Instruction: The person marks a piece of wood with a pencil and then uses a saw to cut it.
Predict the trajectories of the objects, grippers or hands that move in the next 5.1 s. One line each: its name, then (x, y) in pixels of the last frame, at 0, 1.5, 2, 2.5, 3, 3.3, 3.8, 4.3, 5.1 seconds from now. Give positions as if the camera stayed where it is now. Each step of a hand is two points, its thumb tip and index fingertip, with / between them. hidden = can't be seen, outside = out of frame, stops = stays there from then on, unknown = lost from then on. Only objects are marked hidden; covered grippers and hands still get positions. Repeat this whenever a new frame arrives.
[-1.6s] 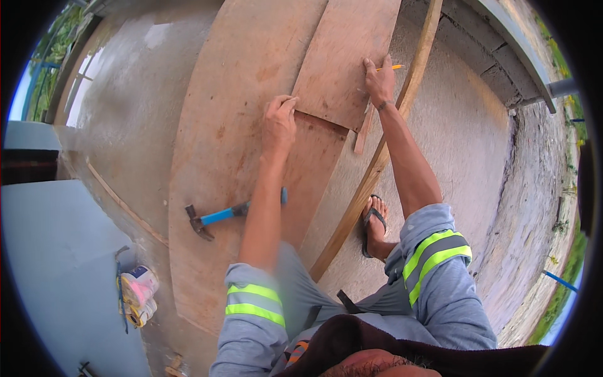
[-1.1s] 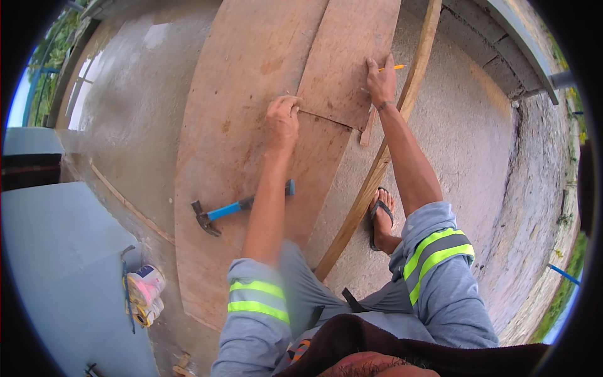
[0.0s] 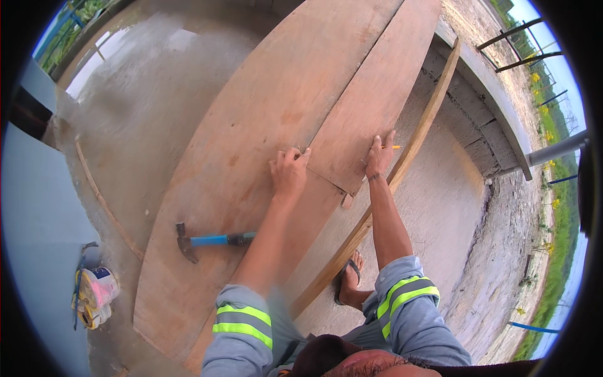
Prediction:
narrow plywood board: (375, 94) (374, 94) (362, 113) (361, 125) (358, 127) (359, 126) (357, 125) (372, 105) (366, 119)
yellow pencil: (396, 147) (398, 142) (379, 183) (371, 188) (367, 189) (365, 192) (364, 192) (362, 203) (378, 213)
left hand: (305, 160)/(310, 152) (307, 162)/(309, 150) (299, 154)/(304, 148) (300, 158)/(304, 150) (302, 161)/(304, 149) (309, 162)/(323, 145) (329, 178)/(335, 158) (329, 180)/(335, 160) (334, 178)/(340, 157)
right hand: (377, 135)/(394, 131) (376, 131)/(397, 129) (363, 175)/(366, 170) (352, 183)/(362, 176) (350, 183)/(361, 177) (348, 185)/(359, 179) (349, 187)/(352, 180) (344, 195)/(349, 191) (381, 205)/(373, 196)

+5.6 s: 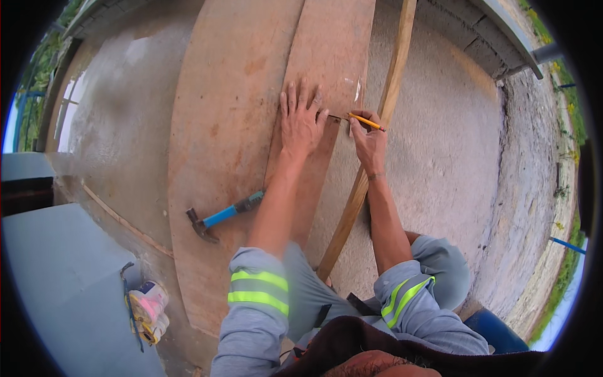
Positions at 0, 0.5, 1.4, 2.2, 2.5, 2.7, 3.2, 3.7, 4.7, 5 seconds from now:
narrow plywood board: (332, 45) (330, 46) (329, 52) (329, 55) (329, 56) (329, 57) (330, 54) (339, 27) outside outside
yellow pencil: (367, 123) (367, 115) (361, 118) (360, 119) (359, 119) (360, 118) (362, 118) (375, 85) (316, 24) (314, 33)
left hand: (326, 110)/(319, 86) (283, 100)/(289, 90) (287, 105)/(287, 93) (286, 104)/(286, 94) (286, 104)/(286, 93) (286, 105)/(286, 94) (285, 104)/(286, 93) (298, 112)/(290, 98) (328, 68)/(294, 88) (330, 70)/(290, 86)
right hand: (354, 118)/(356, 113) (350, 114)/(352, 113) (347, 118)/(350, 120) (345, 118)/(348, 117) (345, 118)/(348, 117) (346, 117)/(349, 117) (347, 116)/(349, 118) (363, 66)/(359, 66) (317, 24)/(314, 20) (316, 31)/(308, 27)

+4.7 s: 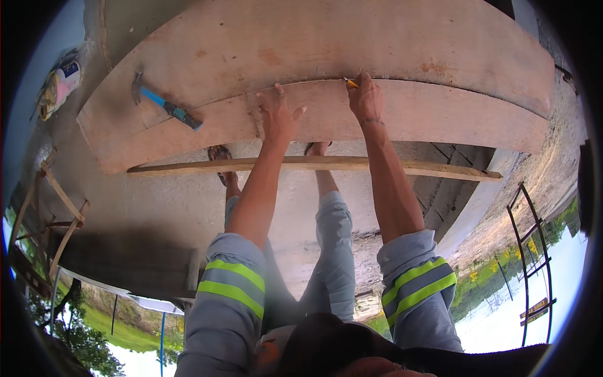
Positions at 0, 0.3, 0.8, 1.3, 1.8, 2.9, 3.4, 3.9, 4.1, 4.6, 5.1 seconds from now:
narrow plywood board: (415, 111) (402, 103) (395, 108) (386, 109) (375, 106) (363, 104) (347, 106) (398, 106) (420, 109) (467, 123) (495, 113)
yellow pencil: (352, 84) (342, 83) (345, 87) (353, 100) (377, 140) hidden hidden hidden hidden hidden (522, 170)
left hand: (305, 109)/(276, 86) (306, 109)/(276, 83) (309, 108)/(276, 85) (304, 110)/(274, 92) (276, 134)/(249, 139) (278, 123)/(282, 126) (278, 124)/(282, 127) (299, 154)/(285, 143) (344, 120)/(330, 104) (497, 132)/(508, 105) (484, 127)/(497, 95)
right hand: (352, 85)/(359, 80) (345, 85)/(348, 76) (349, 85)/(349, 77) (350, 92)/(360, 91) (376, 117)/(372, 128) (385, 105)/(383, 117) (387, 102)/(383, 121) (380, 111)/(377, 118) (363, 115)/(360, 130) (389, 129)/(374, 137) (526, 161)/(520, 158)

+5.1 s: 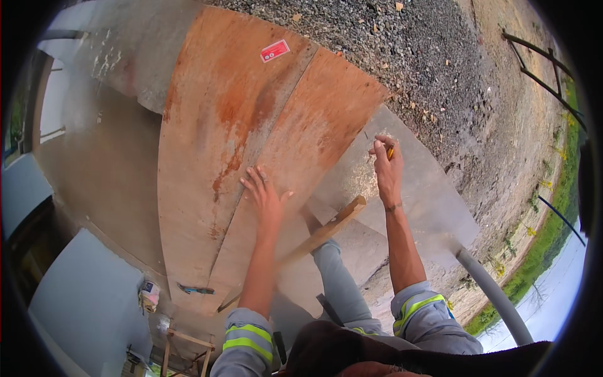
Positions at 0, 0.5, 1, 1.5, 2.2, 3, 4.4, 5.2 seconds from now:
narrow plywood board: (292, 160) (299, 152) (311, 146) (324, 131) (341, 117) (339, 110) (315, 142) (261, 231)
yellow pencil: (390, 152) (375, 95) (374, 98) (408, 111) (394, 117) (392, 115) (355, 158) (364, 200)
left hand: (293, 193)/(259, 166) (314, 101)/(298, 60) (352, 90)/(360, 75) (349, 92)/(362, 77) (343, 94)/(359, 82) (343, 94)/(361, 82) (347, 92)/(359, 77) (264, 331)/(267, 332)
right hand: (377, 141)/(377, 139) (355, 87)/(377, 91) (359, 88)/(379, 93) (415, 99)/(395, 98) (383, 105)/(392, 103) (380, 104)/(388, 101) (351, 143)/(349, 141) (358, 189)/(344, 179)

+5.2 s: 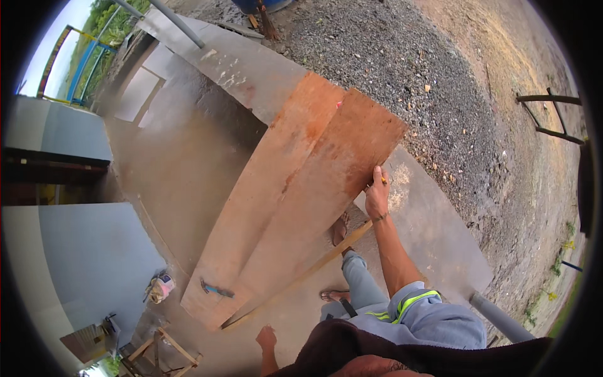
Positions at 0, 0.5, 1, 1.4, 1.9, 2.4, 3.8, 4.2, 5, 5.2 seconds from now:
narrow plywood board: (320, 188) (151, 368) outside outside outside outside outside outside (127, 376) (127, 376)
yellow pencil: (383, 179) outside outside outside hidden hidden hidden hidden hidden hidden
left hand: (271, 326)/(273, 330) (199, 351)/(174, 351) outside outside outside outside outside outside (148, 375)/(153, 374) outside
right hand: (379, 167)/(373, 167) outside outside outside unknown

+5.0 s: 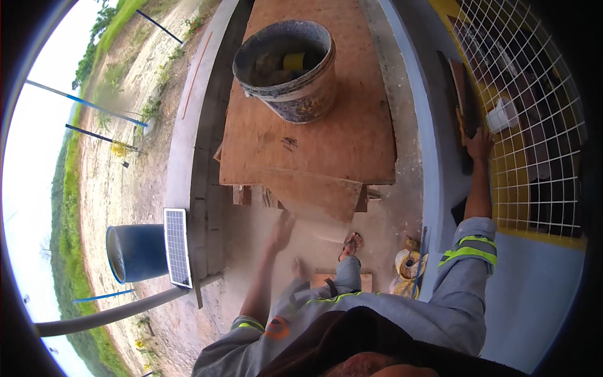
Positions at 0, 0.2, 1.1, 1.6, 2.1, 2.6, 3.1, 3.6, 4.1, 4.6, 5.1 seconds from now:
narrow plywood board: (316, 203) (316, 203) (322, 223) (321, 220) (320, 218) (324, 223) (323, 220) (322, 226) (323, 228) (316, 225) (311, 221)
black-handled hand saw: (468, 104) (489, 120) (348, 254) (346, 239) (344, 232) (362, 211) (359, 235) (349, 255) (333, 276) (331, 262) (326, 257)
left hand: (295, 217)/(293, 211) (296, 220)/(295, 219) (359, 166)/(357, 156) (358, 153)/(355, 149) (357, 151)/(356, 145) (365, 168)/(365, 163) (353, 152)/(349, 147) (357, 162)/(351, 157) (359, 165)/(350, 163) (350, 161)/(341, 160) (347, 155)/(338, 154)
right hand: (469, 136)/(480, 127) (483, 141)/(494, 140) (328, 294)/(349, 282) (325, 281)/(348, 269) (324, 272)/(349, 260) (343, 251)/(369, 235) (330, 274)/(355, 259) (322, 302)/(346, 289) (316, 314)/(339, 303) (317, 303)/(336, 288) (314, 293)/(337, 274)

